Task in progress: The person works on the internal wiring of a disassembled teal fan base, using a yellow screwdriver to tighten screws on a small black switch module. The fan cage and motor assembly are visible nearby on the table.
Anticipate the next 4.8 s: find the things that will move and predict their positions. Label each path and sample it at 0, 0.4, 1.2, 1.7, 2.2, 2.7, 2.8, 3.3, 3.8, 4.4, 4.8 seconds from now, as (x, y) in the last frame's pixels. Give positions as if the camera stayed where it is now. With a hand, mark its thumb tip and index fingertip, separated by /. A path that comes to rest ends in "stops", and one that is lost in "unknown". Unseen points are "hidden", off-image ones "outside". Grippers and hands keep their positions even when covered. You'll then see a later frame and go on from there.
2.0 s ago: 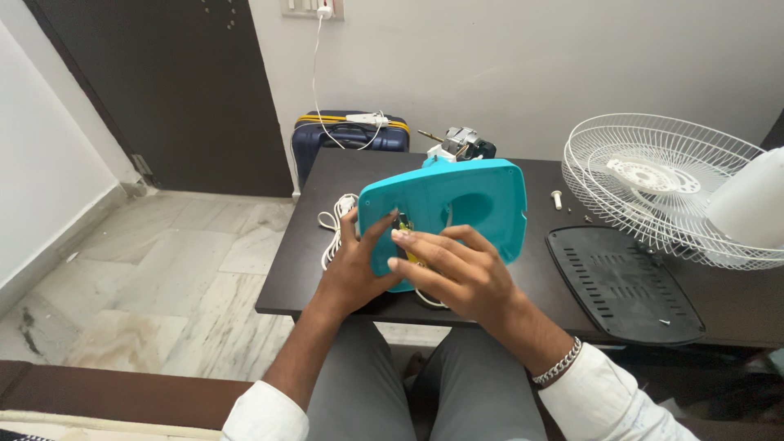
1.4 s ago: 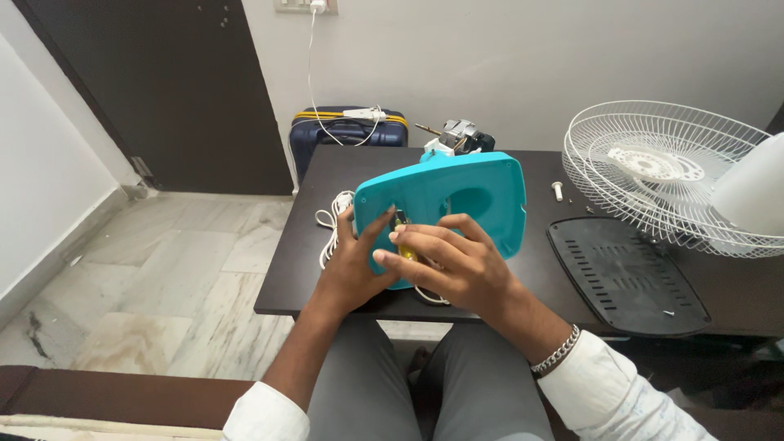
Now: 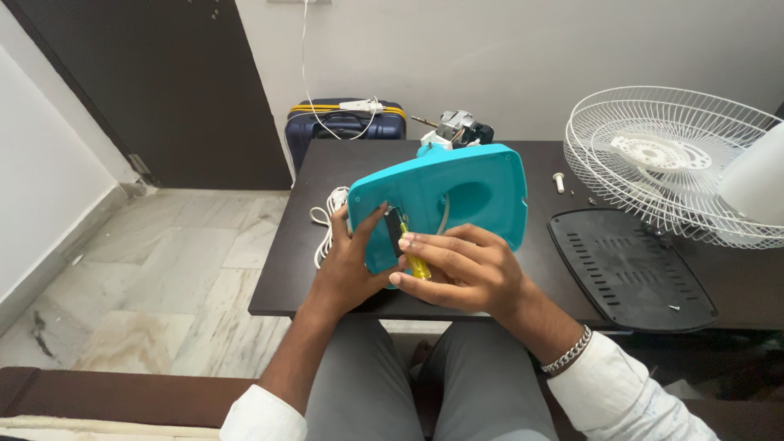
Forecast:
yellow screwdriver: (413, 254) (404, 255) (403, 253) (405, 254) (403, 255) (399, 250) (398, 252) (393, 250) (389, 250) (393, 251) (392, 238)
right hand: (403, 270)/(390, 276) (398, 269)/(380, 279) (393, 269)/(378, 274) (393, 269)/(380, 275) (390, 267)/(377, 273) (393, 275)/(378, 268) (394, 276)/(377, 266) (392, 284)/(371, 281) (390, 294)/(372, 295) (390, 287)/(362, 288) (392, 275)/(366, 271)

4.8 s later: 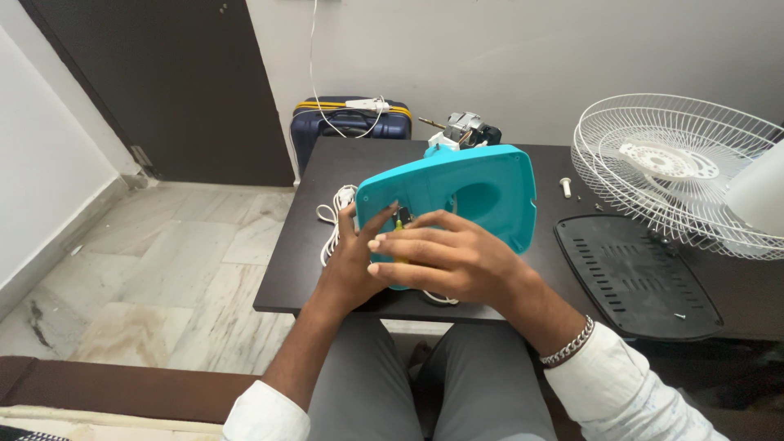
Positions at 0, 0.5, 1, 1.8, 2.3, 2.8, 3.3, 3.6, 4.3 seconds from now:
right hand: (398, 273)/(373, 267) (399, 272)/(376, 263) (395, 271)/(372, 265) (399, 279)/(384, 283) (402, 277)/(387, 278) (399, 274)/(388, 270) (388, 275)/(374, 283) (403, 266)/(394, 272) (410, 259)/(400, 253)

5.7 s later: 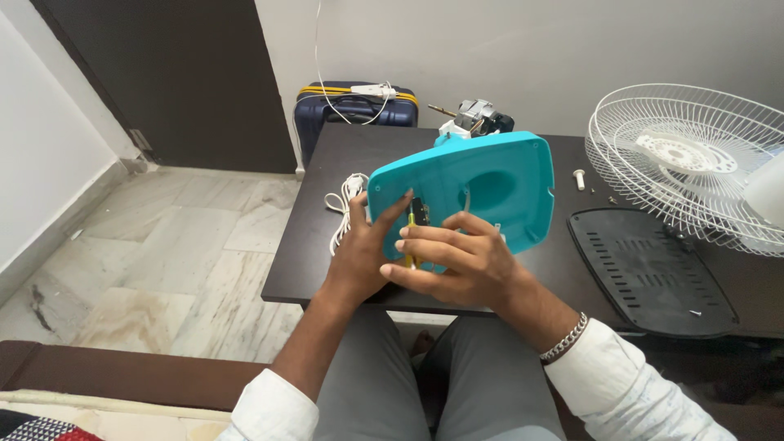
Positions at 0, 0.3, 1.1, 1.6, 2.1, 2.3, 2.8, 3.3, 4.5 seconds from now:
yellow screwdriver: (412, 236) (417, 223) (421, 237) (463, 221) (538, 280) (535, 324) (485, 254) (463, 253) (436, 278)
left hand: (411, 253)/(410, 194) (415, 261)/(407, 196) (419, 260)/(407, 193) (421, 262)/(406, 189) (425, 262)/(403, 191) (420, 260)/(399, 188) (418, 260)/(399, 187) (420, 254)/(398, 186) (414, 252)/(414, 238)
right hand: (403, 266)/(384, 271) (415, 259)/(415, 254) (409, 258)/(431, 247) (455, 233)/(477, 217) (510, 268)/(519, 254) (510, 306)/(510, 295) (457, 262)/(475, 247) (443, 259)/(453, 249) (441, 275)/(433, 262)

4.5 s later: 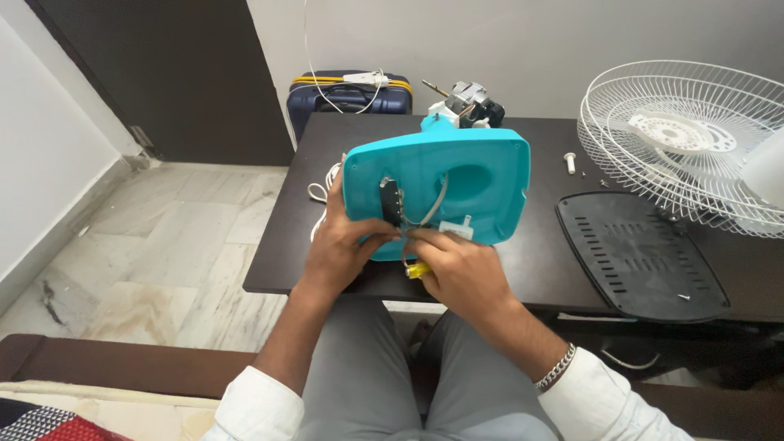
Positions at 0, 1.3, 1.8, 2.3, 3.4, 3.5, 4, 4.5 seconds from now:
yellow screwdriver: (416, 268) (438, 250) (431, 260) (416, 265) (422, 254) (423, 252) (429, 245) (429, 242)
left hand: (395, 242)/(393, 228) (402, 253)/(387, 243) (407, 256)/(385, 211) (385, 236)/(360, 171) (393, 239)/(378, 183) (394, 242)/(377, 184) (400, 239)/(377, 188) (397, 243)/(393, 223)
right hand: (422, 265)/(412, 252) (406, 251)/(402, 238) (429, 251)/(428, 245) (399, 257)/(412, 252) (407, 245)/(420, 235) (407, 244)/(419, 235) (412, 239)/(419, 228) (414, 239)/(419, 230)

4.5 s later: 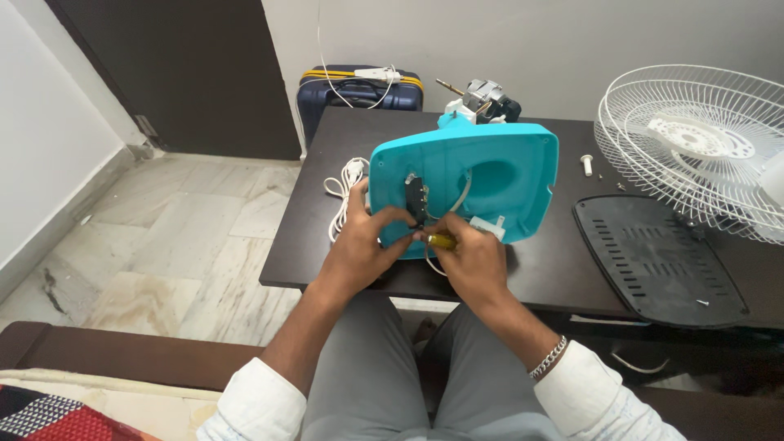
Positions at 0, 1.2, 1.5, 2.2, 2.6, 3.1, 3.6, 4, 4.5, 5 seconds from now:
yellow screwdriver: (442, 241) (447, 228) (449, 226) (452, 231) (450, 237) (445, 245) (440, 250) (445, 243) stops

